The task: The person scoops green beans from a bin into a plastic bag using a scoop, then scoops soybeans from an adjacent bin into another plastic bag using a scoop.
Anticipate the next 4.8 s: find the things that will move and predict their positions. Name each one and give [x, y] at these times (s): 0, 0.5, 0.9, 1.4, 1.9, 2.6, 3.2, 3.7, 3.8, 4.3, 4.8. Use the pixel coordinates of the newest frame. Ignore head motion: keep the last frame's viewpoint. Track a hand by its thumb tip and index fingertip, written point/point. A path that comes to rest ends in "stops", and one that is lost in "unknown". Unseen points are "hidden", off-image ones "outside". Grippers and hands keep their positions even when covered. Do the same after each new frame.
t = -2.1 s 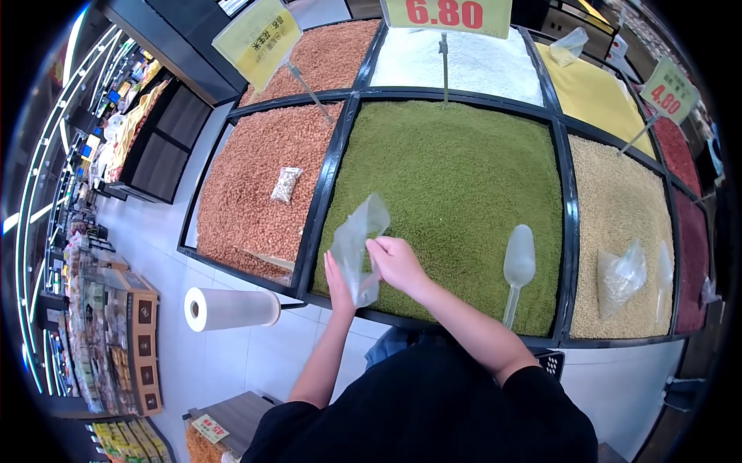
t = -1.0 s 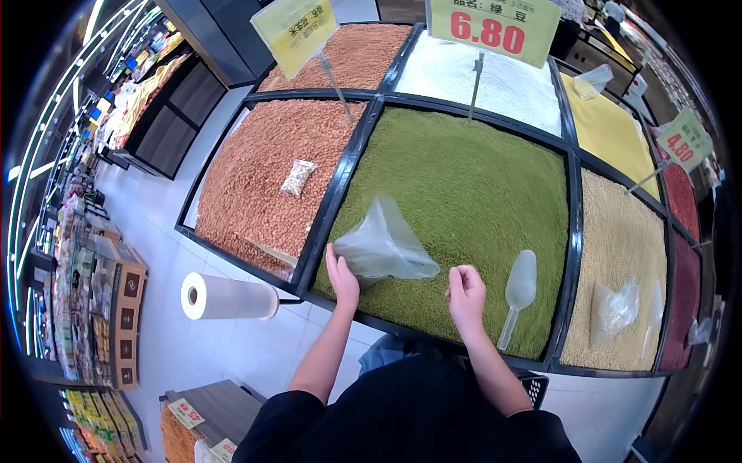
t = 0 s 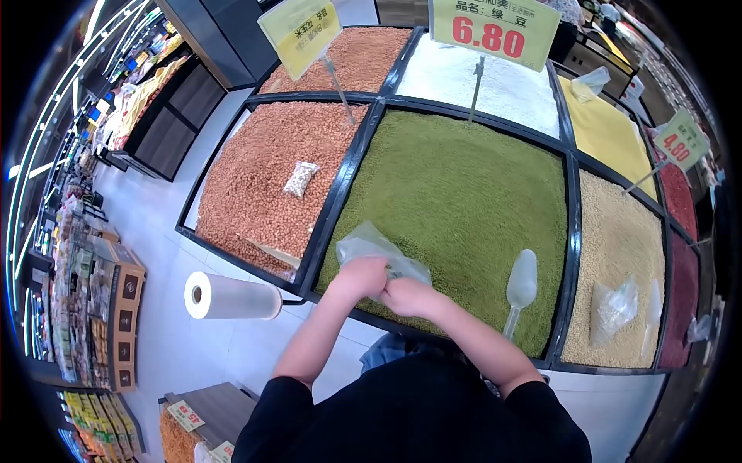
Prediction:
translucent plastic scoop: [522, 286] [522, 286] [522, 286] [522, 286] [520, 285] [537, 286] [537, 236] [516, 233] [512, 231] [442, 266] [435, 251]
left hand: [383, 274]/[383, 265] [375, 262]/[375, 244] [354, 253]/[337, 235] [391, 276]/[389, 250] [339, 253]/[333, 242] [351, 253]/[346, 238] stops
right hand: [379, 294]/[380, 293] [410, 268]/[414, 244] [509, 309]/[521, 297] [450, 302]/[458, 286] [509, 309]/[526, 297] [520, 314]/[520, 315] [524, 253]/[520, 261] [510, 263]/[502, 259] [511, 267]/[499, 263] [474, 297]/[460, 297] [462, 276]/[456, 280]

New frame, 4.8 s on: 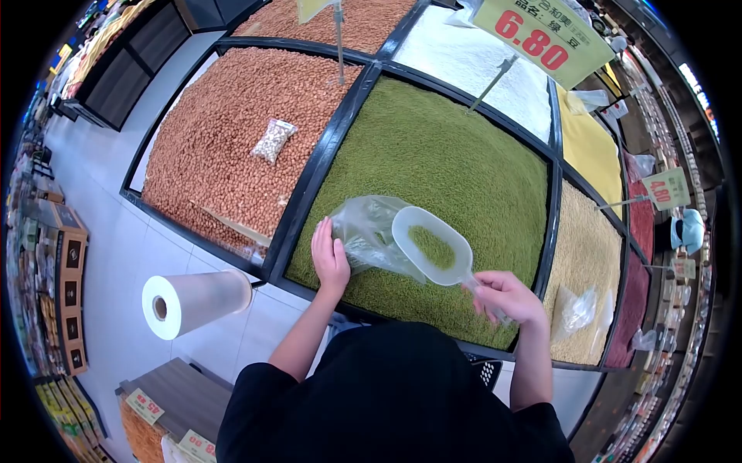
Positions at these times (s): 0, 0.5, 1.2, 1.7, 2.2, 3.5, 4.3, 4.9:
translucent plastic scoop: [438, 251] [394, 245] [453, 231] [525, 251] [512, 238] [419, 248] [533, 235] [520, 217]
right hand: [478, 289]/[466, 289] [424, 281]/[429, 276] [483, 284]/[477, 271] [514, 272]/[509, 273] [505, 265]/[496, 260] [445, 292]/[449, 279] [521, 255]/[518, 256] [517, 252]/[508, 247]

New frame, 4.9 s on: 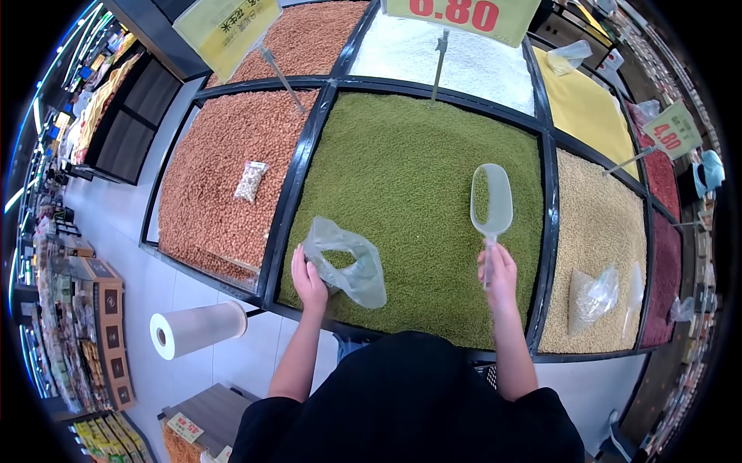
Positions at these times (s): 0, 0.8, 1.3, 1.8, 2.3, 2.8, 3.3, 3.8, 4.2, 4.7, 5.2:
translucent plastic scoop: [492, 207] [382, 277] [349, 263] [501, 207] [512, 224] [490, 219] [445, 241] [386, 286] [362, 275] [356, 263] [496, 244]
right hand: [495, 247]/[485, 243] [427, 306]/[419, 308] [389, 304]/[391, 289] [501, 253]/[500, 246] [504, 250]/[501, 251] [487, 251]/[480, 251] [480, 292]/[465, 285] [429, 325]/[418, 320] [398, 314]/[395, 315] [398, 305]/[400, 284] [490, 287]/[491, 281]

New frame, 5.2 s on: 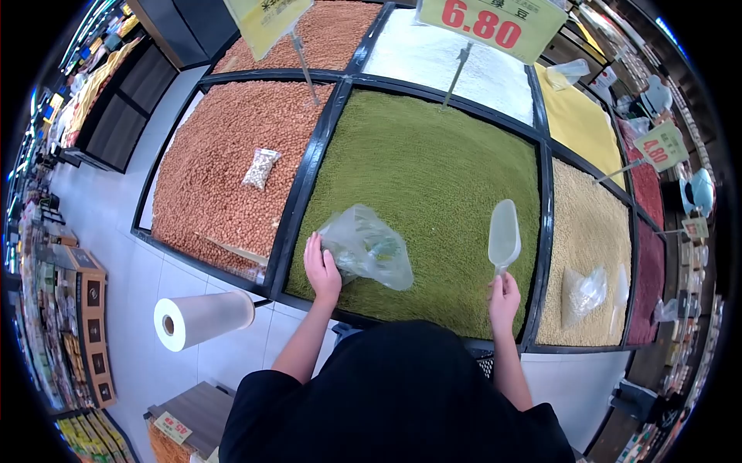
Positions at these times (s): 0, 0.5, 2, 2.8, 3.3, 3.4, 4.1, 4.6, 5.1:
clear plastic bag: [364, 245] [364, 246] [359, 246] [363, 248] [361, 250] [360, 248] [350, 233] [345, 239] [346, 249]
translucent plastic scoop: [503, 238] [499, 249] [389, 248] [464, 256] [482, 267] stops
right hand: [498, 277]/[498, 273] [493, 275]/[486, 277] [415, 297]/[417, 279] [475, 298]/[485, 284] [477, 303]/[491, 289] [467, 297]/[483, 282] [358, 255]/[360, 261] [367, 277]/[371, 280] [368, 294]/[378, 296]

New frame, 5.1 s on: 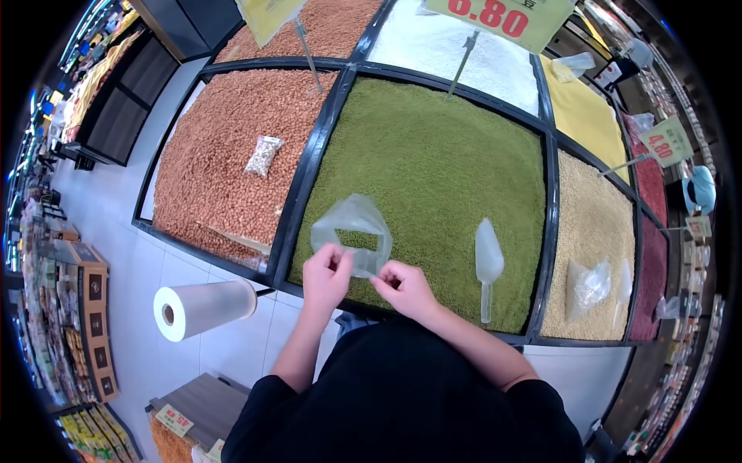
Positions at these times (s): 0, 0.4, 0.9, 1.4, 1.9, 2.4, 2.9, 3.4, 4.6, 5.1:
clear plastic bag: [351, 235] [359, 250] [363, 254] [366, 251] [367, 253] [368, 251] [367, 249] [368, 251] [367, 251] [372, 247]
translucent plastic scoop: [488, 259] [488, 259] [488, 259] [488, 259] [488, 259] [518, 248] [511, 227] [491, 248] [428, 249] [526, 254]
left hand: [349, 253]/[340, 265] [333, 263]/[328, 276] [350, 280]/[338, 299] [372, 283]/[358, 305] [382, 290]/[372, 310] [379, 290]/[375, 303] [381, 292]/[381, 300] [379, 288]/[382, 300] stops
right hand: [373, 281]/[383, 284] [379, 292]/[386, 281] [390, 294]/[390, 289] [474, 299]/[488, 287] [483, 295]/[494, 290] [507, 274]/[505, 277] [504, 247]/[497, 255] [500, 279]/[485, 280] [449, 305]/[454, 286] [512, 281]/[513, 285]

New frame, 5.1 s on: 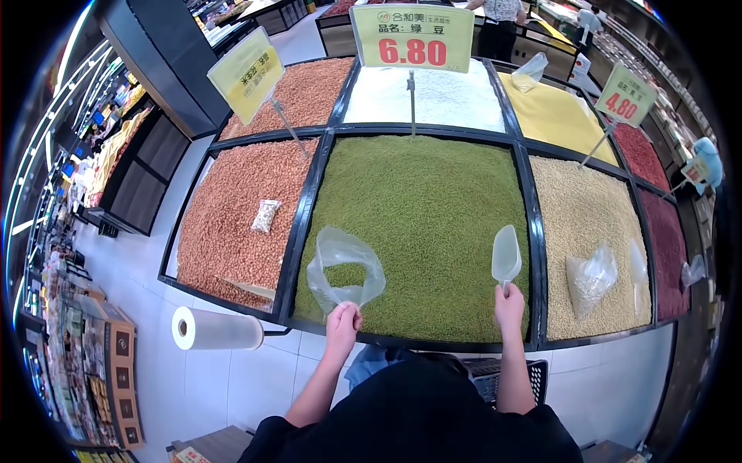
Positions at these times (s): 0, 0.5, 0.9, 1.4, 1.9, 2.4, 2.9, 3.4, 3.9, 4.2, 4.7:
clear plastic bag: [344, 270] [343, 270] [342, 271] [328, 279] [328, 280] [334, 271] [334, 270] [333, 267] [331, 268] [324, 271] [330, 272]
translucent plastic scoop: [506, 258] [465, 251] [427, 264] [359, 281] [345, 266] [487, 250] [494, 220] [460, 201] [384, 258] [353, 268] [374, 266]
left hand: [352, 305]/[357, 317] [351, 305]/[356, 318] [352, 306]/[357, 318] [353, 310]/[358, 320] [350, 308]/[355, 319] [353, 304]/[356, 317] [353, 303]/[354, 316] [350, 298]/[352, 311] [352, 305]/[353, 317] [353, 308]/[356, 319] [360, 321]/[360, 324]
right hand: [497, 287]/[500, 292] [462, 277]/[456, 282] [457, 295]/[445, 298] [380, 309]/[394, 312] [374, 307]/[383, 293] [480, 276]/[478, 280] [486, 236]/[483, 244] [462, 224]/[455, 228] [429, 279]/[414, 290] [376, 299]/[386, 307] [398, 314]/[405, 294]

